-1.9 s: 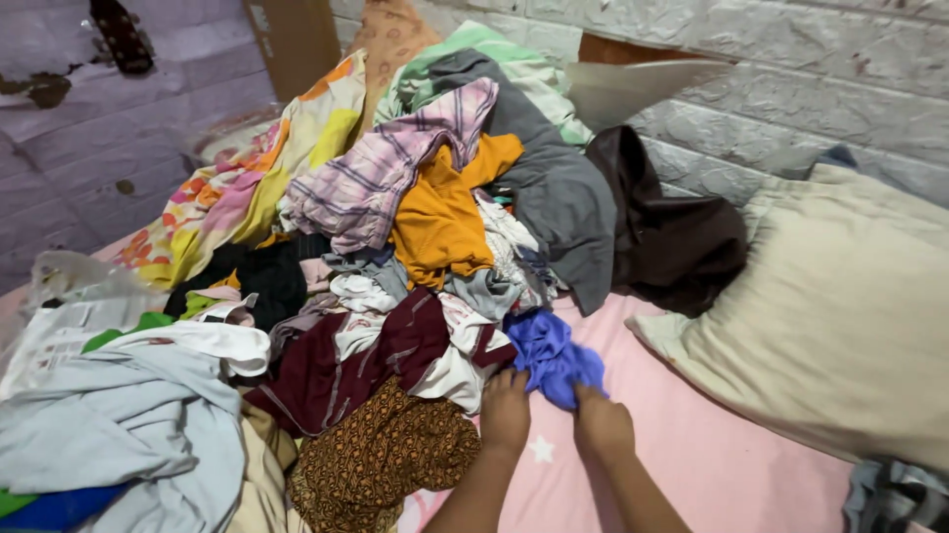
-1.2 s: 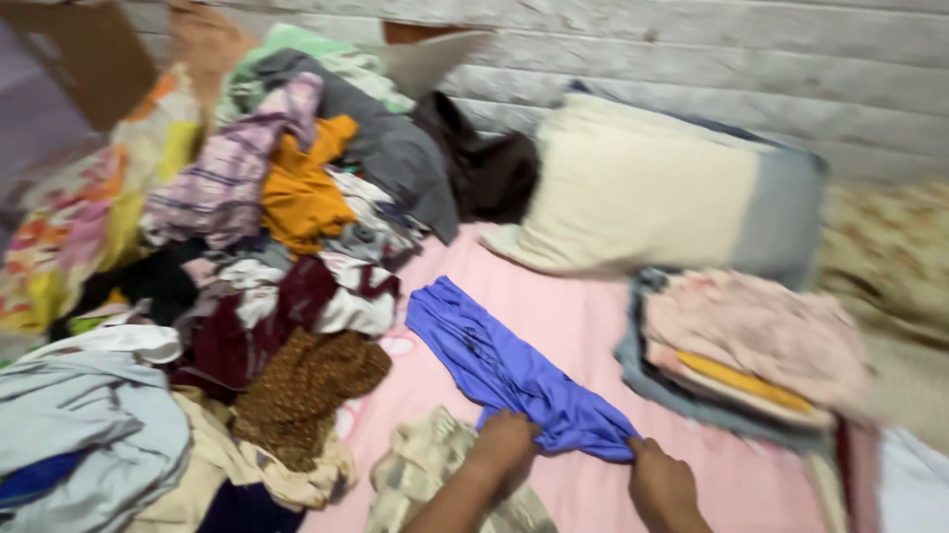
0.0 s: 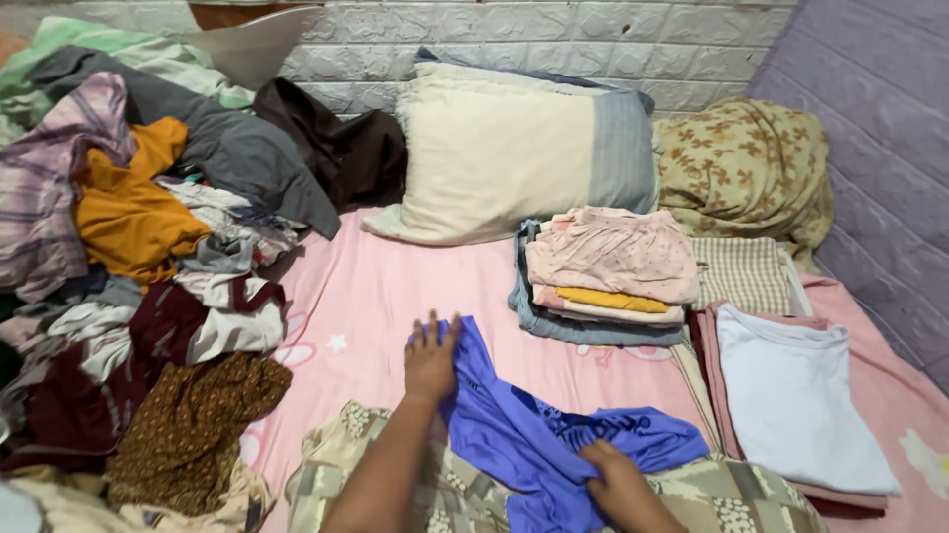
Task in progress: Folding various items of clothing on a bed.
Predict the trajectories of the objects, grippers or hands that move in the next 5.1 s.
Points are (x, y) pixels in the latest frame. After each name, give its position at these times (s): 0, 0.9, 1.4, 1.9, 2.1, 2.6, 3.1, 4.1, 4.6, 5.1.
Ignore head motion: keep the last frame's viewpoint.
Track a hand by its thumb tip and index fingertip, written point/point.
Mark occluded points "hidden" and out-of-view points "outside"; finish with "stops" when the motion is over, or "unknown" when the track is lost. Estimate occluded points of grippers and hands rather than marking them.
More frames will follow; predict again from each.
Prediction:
periwinkle blue printed T-shirt: (534, 437) (589, 368) (581, 419) (602, 420) (577, 394) (579, 383) (573, 385) (548, 370) (538, 414) (536, 412)
left hand: (446, 365)/(455, 316) (339, 314)/(325, 298) (183, 384)/(196, 323) (302, 236)/(311, 224) (390, 265)/(391, 259) (386, 348)/(410, 340) (431, 322)/(423, 305) (410, 410)/(422, 389) (363, 445)/(374, 450) (385, 335)/(371, 346)
right hand: (594, 481)/(580, 453) (860, 409)/(840, 364) unknown

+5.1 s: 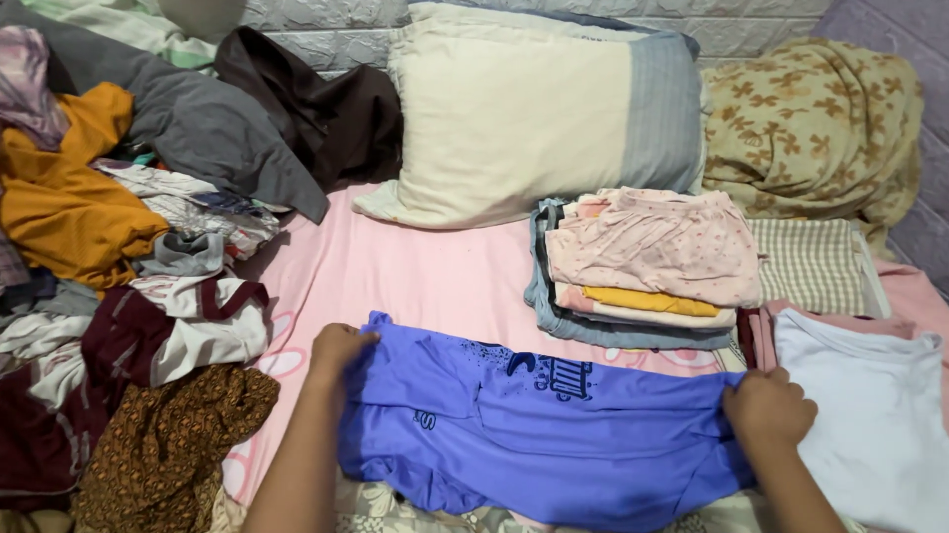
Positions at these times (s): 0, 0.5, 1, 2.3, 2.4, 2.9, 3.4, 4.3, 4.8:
periwinkle blue printed T-shirt: (546, 429) (543, 417) (546, 405) (553, 414) (555, 414) (567, 399) (547, 395) (547, 353) (547, 368)
left hand: (374, 340)/(359, 351) (363, 299)/(376, 312) (370, 302)/(353, 291) (399, 316)/(384, 305) (397, 309)/(383, 289) (397, 299)/(384, 281) (371, 472)/(369, 456) (381, 336)/(386, 353) (361, 349)/(362, 354)
right hand: (726, 391)/(762, 387) (749, 347)/(762, 351) (725, 327)/(761, 307) (723, 362)/(722, 333) (733, 354)/(736, 337) (735, 334)/(755, 307) (737, 470)/(735, 450) (721, 363)/(720, 372) (721, 396)/(756, 383)

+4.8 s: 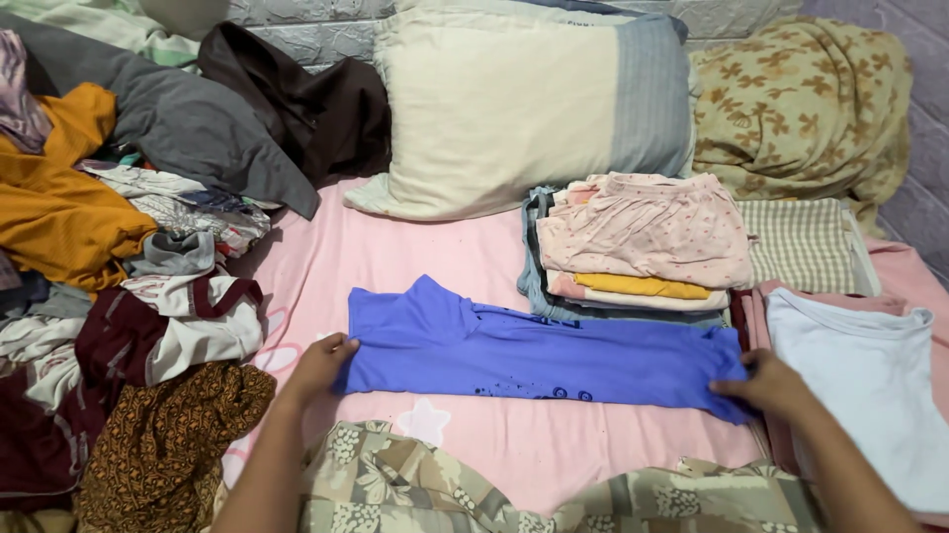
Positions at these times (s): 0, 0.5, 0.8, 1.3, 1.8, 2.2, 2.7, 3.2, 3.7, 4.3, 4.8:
periwinkle blue printed T-shirt: (541, 355) (527, 392) (530, 397) (534, 395) (528, 390) (527, 392) (532, 381) (530, 378) (534, 383) (508, 385) (433, 387)
left hand: (358, 342)/(359, 348) (336, 373)/(326, 366) (353, 363)/(335, 353) (363, 366)/(336, 343) (391, 338)/(372, 326) (373, 328)/(373, 320) (362, 318)/(357, 322) (407, 322)/(381, 320) (359, 369)/(377, 344) (391, 381)/(397, 369) (404, 361)/(445, 364)
right hand: (711, 378)/(746, 364) (743, 403)/(736, 385) (703, 408)/(723, 387) (727, 407)/(743, 396) (712, 380)/(740, 388) (705, 372)/(729, 367) (747, 343)/(763, 345) (717, 346)/(742, 325) (721, 368)/(753, 353) (675, 397)/(704, 387) (460, 366)/(487, 327)

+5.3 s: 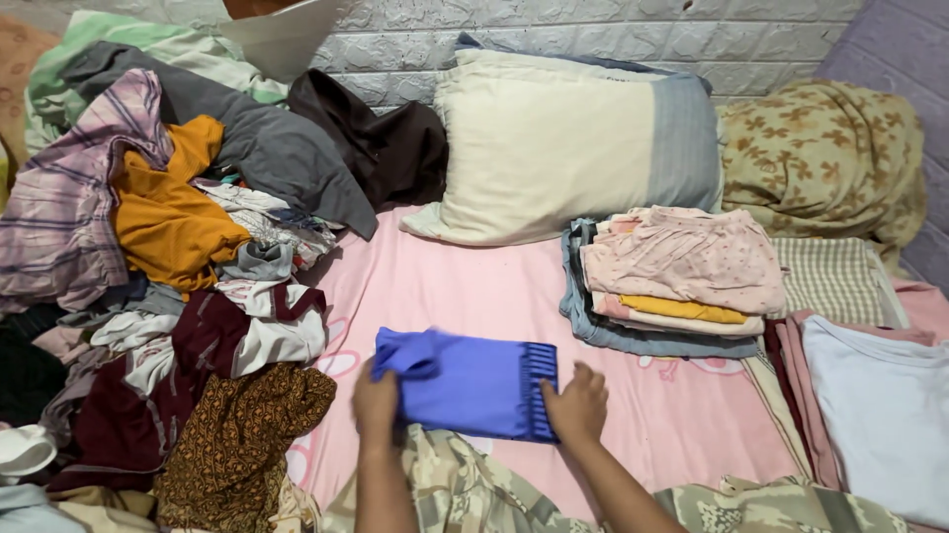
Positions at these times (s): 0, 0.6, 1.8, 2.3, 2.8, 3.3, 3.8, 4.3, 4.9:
periwinkle blue printed T-shirt: (466, 385) (488, 389) (572, 416) (585, 420) (880, 428) outside (919, 416) stops
pale blue garment: (33, 511) (33, 511) (33, 511) (33, 511) (33, 511) (33, 511) (33, 511) (33, 511) outside
left hand: (404, 367)/(395, 343) (435, 373)/(439, 346) (545, 397)/(537, 384) (561, 400)/(576, 408) (825, 424)/(818, 392) (892, 403)/(840, 348) (910, 441)/(912, 406) (793, 426)/(787, 393) (102, 500)/(69, 513)
right hand: (542, 380)/(578, 363) (566, 397)/(571, 389) (584, 425)/(621, 416) (592, 501)/(596, 468) (881, 438)/(892, 416) outside (909, 435)/(909, 390) (799, 369)/(791, 352) (496, 466)/(491, 454)

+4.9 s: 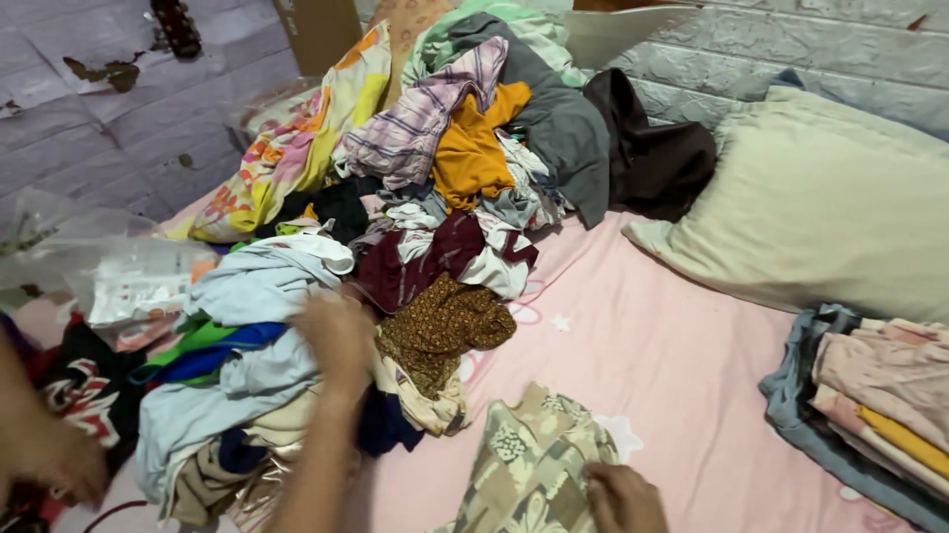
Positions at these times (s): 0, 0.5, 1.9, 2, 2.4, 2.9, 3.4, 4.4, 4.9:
green and blue sleeveless jersey: (215, 351) (215, 351) outside outside outside outside outside (774, 529) outside
pale blue garment: (245, 333) (268, 328) (440, 409) (440, 409) (444, 378) (469, 409) stops
left hand: (348, 305)/(333, 301) (390, 293)/(391, 297) (746, 508)/(760, 453) (640, 433)/(648, 393) (447, 393)/(440, 374) (625, 482)/(618, 443) (669, 425)/(696, 418) (621, 444)/(622, 427) (631, 499)/(635, 446)
right hand: (599, 482)/(600, 469) (473, 416)/(481, 372) outside outside outside outside outside outside (735, 456)/(747, 426)

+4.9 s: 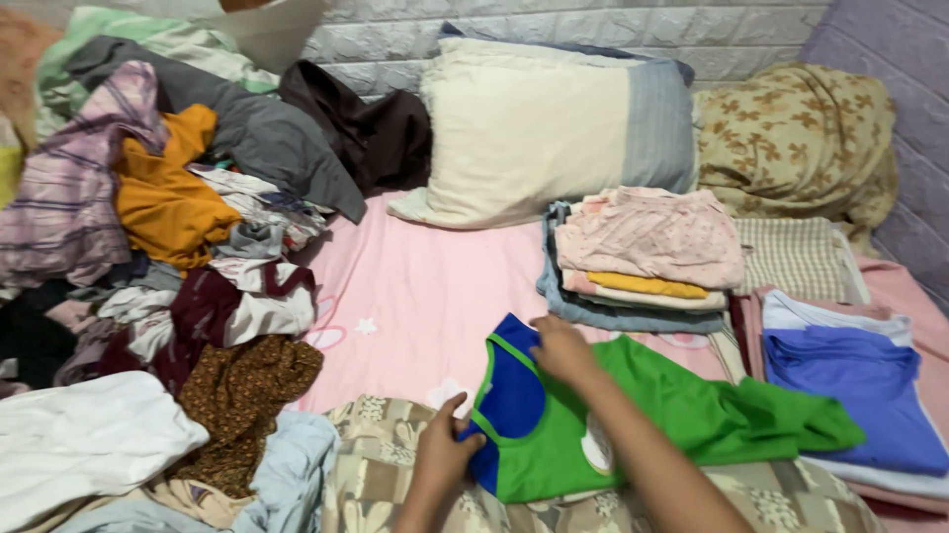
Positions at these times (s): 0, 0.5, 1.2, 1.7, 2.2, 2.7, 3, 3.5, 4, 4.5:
green and blue sleeveless jersey: (630, 415) (616, 410) (770, 251) (787, 206) outside (656, 341) (569, 371) (560, 362) (560, 364) (557, 354)
left hand: (480, 441)/(465, 395) (465, 396)/(454, 357) (630, 113)/(629, 109) outside outside (487, 233)/(489, 236) (439, 263)/(441, 264) (521, 404)/(525, 402) (495, 444)/(506, 436) (499, 391)/(491, 388)
right hand: (538, 352)/(536, 323) (554, 315)/(560, 308) outside outside outside (476, 380)/(486, 370) (410, 383)/(411, 372) (605, 442)/(601, 434) (691, 467)/(680, 442) (697, 440)/(709, 426)

